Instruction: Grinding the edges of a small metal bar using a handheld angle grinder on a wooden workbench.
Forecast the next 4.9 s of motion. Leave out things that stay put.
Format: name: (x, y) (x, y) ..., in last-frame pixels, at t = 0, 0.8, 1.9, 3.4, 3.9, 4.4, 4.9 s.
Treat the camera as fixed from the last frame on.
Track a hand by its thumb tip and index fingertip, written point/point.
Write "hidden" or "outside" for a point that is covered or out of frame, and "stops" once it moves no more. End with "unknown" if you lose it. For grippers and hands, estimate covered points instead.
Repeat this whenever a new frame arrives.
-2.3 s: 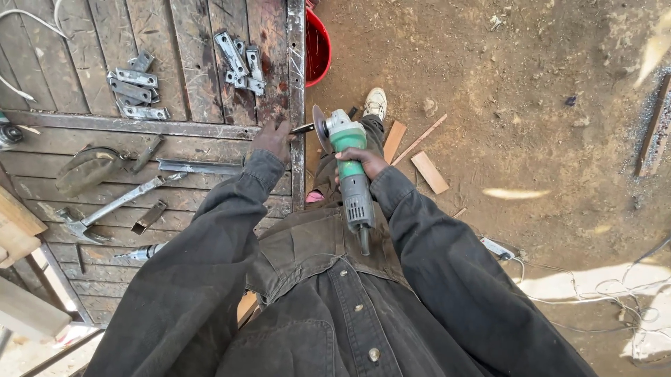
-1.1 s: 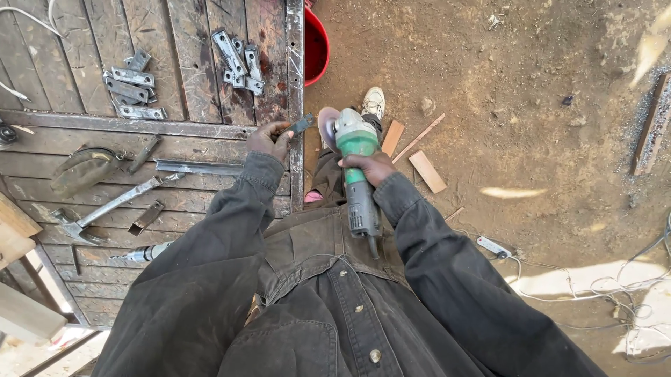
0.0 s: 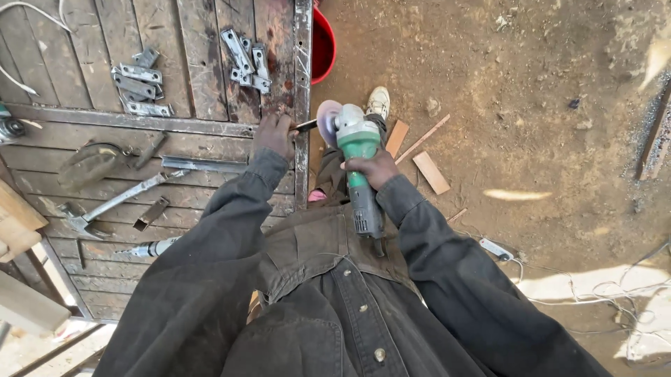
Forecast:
green and grey angle grinder: (361, 168) (369, 173) (378, 165) (384, 183) (374, 183) (354, 169) (363, 167)
left hand: (301, 131)/(291, 127) (289, 135)/(286, 137) (289, 126)/(292, 130) (307, 145)/(301, 123) (292, 133)/(288, 125) (300, 130)/(296, 125) (294, 134)/(293, 124)
right hand: (344, 163)/(355, 156) (350, 168)/(366, 161) (347, 170)/(366, 160) (362, 178)/(372, 178) (357, 177)/(367, 175) (335, 160)/(351, 155) (347, 160)/(355, 154)

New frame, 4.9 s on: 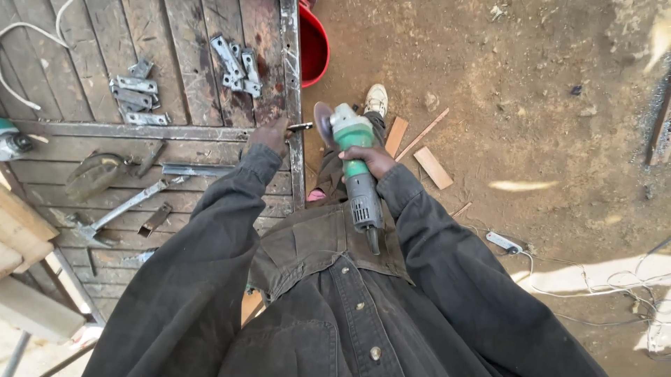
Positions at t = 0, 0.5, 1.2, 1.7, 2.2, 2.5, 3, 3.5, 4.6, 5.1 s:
green and grey angle grinder: (356, 165) (354, 166) (344, 171) (357, 173) (346, 183) (347, 177) (349, 186) (342, 186) (349, 176) (355, 171)
left hand: (289, 137)/(288, 127) (290, 135)/(290, 130) (292, 136)/(289, 131) (293, 136)/(284, 123) (285, 132)/(284, 127) (287, 136)/(282, 130) (289, 137)/(283, 132) (290, 139)/(285, 132) (305, 130)/(302, 127) (308, 129)/(297, 128)
right hand: (340, 159)/(348, 153) (338, 159)/(343, 155) (322, 167)/(331, 164) (340, 168)/(352, 163) (323, 185)/(346, 173) (324, 178)/(345, 170) (328, 184)/(352, 173) (324, 187)/(346, 176) (331, 172)/(339, 167) (334, 171)/(345, 164)

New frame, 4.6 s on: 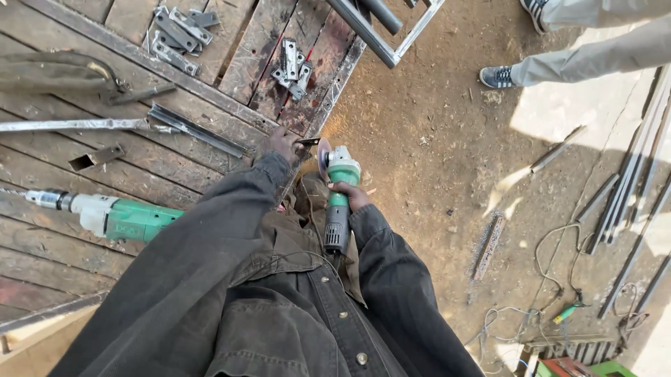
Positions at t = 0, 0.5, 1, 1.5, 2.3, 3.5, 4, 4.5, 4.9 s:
green and grey angle grinder: (340, 196) (352, 190) (353, 189) (355, 187) (357, 183) (352, 189) (350, 194) (356, 186) (364, 204)
small flat metal bar with holes: (305, 141) (310, 143) (307, 142) (302, 144) (308, 139) (306, 142) (309, 142) (293, 141) (194, 81)
left hand: (301, 148)/(298, 144) (311, 145)/(299, 142) (301, 141)/(300, 145) (295, 145)/(297, 145) (296, 140)/(305, 134) (294, 146)/(303, 141) (298, 142)/(305, 138) (285, 142)/(289, 140) (213, 97)/(185, 97)
right hand: (326, 187)/(331, 186) (334, 185)/(341, 183) (334, 185)/(340, 183) (337, 185)/(349, 183) (340, 178)/(347, 178) (337, 182)/(344, 183) (335, 186)/(347, 188) (341, 176)/(353, 178) (346, 196)/(355, 198)

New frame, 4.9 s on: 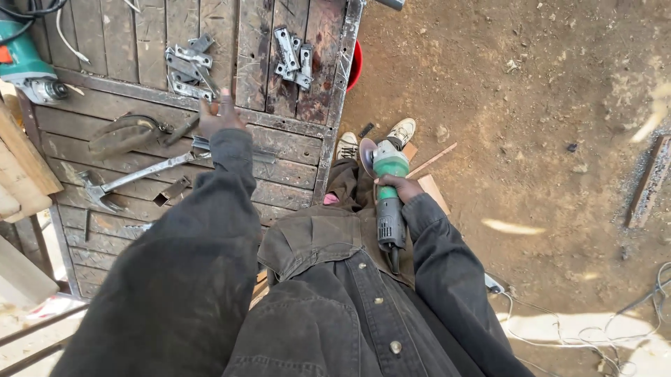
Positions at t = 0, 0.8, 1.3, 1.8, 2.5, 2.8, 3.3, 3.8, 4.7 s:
green and grey angle grinder: (389, 191) (391, 192) (386, 183) (371, 172) (371, 178) (371, 172) (371, 169) (380, 174) (389, 164)
small flat metal bar with holes: (208, 83) (185, 82) stops
small flat metal bar with holes: (286, 49) (282, 56) (331, 125) (331, 124) (325, 127) (324, 129) (321, 128) (329, 127) (327, 128)
left hand: (227, 96)/(202, 100) (279, 71)/(275, 70) (329, 132)/(322, 133) (326, 130)/(322, 130) (318, 132)/(314, 129) (321, 131)/(314, 131) (318, 132)/(314, 128) (307, 132)/(314, 124) (313, 127)/(315, 126)
right hand: (368, 184)/(379, 184) (379, 182)/(384, 182) (369, 178)/(381, 175) (354, 166)/(369, 162) (358, 162)/(370, 158) (355, 162)/(367, 156) (353, 160)/(363, 155) (365, 165)/(368, 161) (373, 161)/(375, 163)

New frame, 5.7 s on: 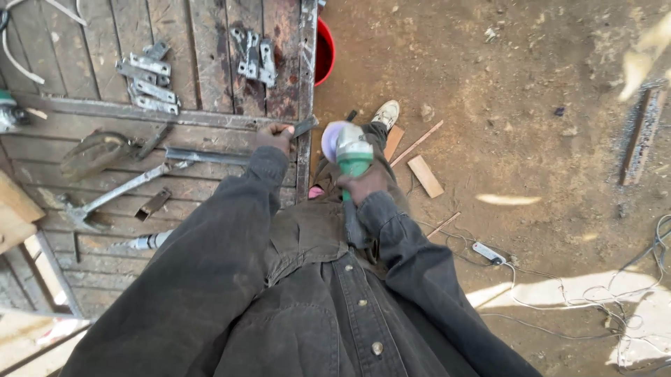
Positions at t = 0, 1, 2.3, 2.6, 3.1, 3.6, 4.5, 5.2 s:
green and grey angle grinder: (354, 182) (364, 167) (363, 171) (362, 167) (370, 182) (379, 176) (364, 174) (361, 169)
small flat metal bar with holes: (301, 128) (306, 130) (304, 129) (304, 126) (284, 123) (301, 124) stops
left hand: (291, 130)/(292, 131) (296, 131)/(292, 130) (300, 134)/(290, 132) (300, 132)/(291, 130) (294, 127)/(287, 128) (302, 129)/(298, 116) (306, 132)/(300, 127) (302, 132)/(294, 123)
right hand: (332, 179)/(355, 171) (348, 158)/(362, 156) (347, 165)/(349, 165) (347, 160)/(349, 158) (354, 175)/(360, 174) (362, 166)/(370, 167) (344, 165)/(358, 162) (339, 160)/(352, 149)

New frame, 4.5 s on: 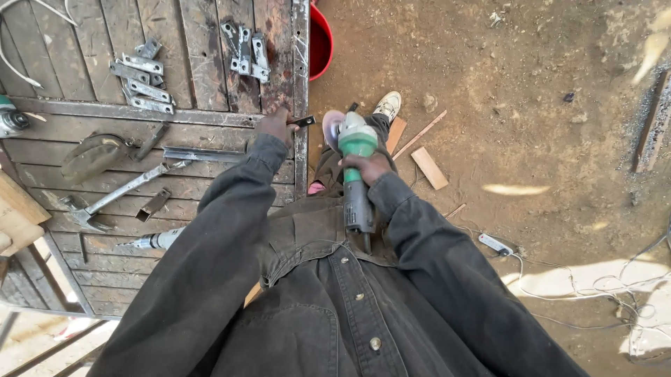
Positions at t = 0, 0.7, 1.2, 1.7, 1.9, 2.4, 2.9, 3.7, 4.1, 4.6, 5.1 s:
left hand: (298, 129)/(291, 124) (294, 130)/(286, 121) (288, 124)/(286, 123) (297, 130)/(291, 126) (299, 131)/(289, 125) (293, 127)/(298, 115) (294, 127)/(291, 120) (291, 127)/(289, 123) (298, 129)/(292, 124) (292, 116)/(290, 118) (296, 130)/(288, 124)
right hand: (335, 163)/(350, 159) (329, 158)/(343, 146) (330, 158)/(347, 145) (338, 158)/(352, 151) (328, 153)/(344, 146) (346, 163)/(359, 161) (326, 169)/(346, 166) (327, 167)/(348, 161) (338, 149)/(354, 141) (336, 155)/(348, 149) (338, 159)/(346, 152)

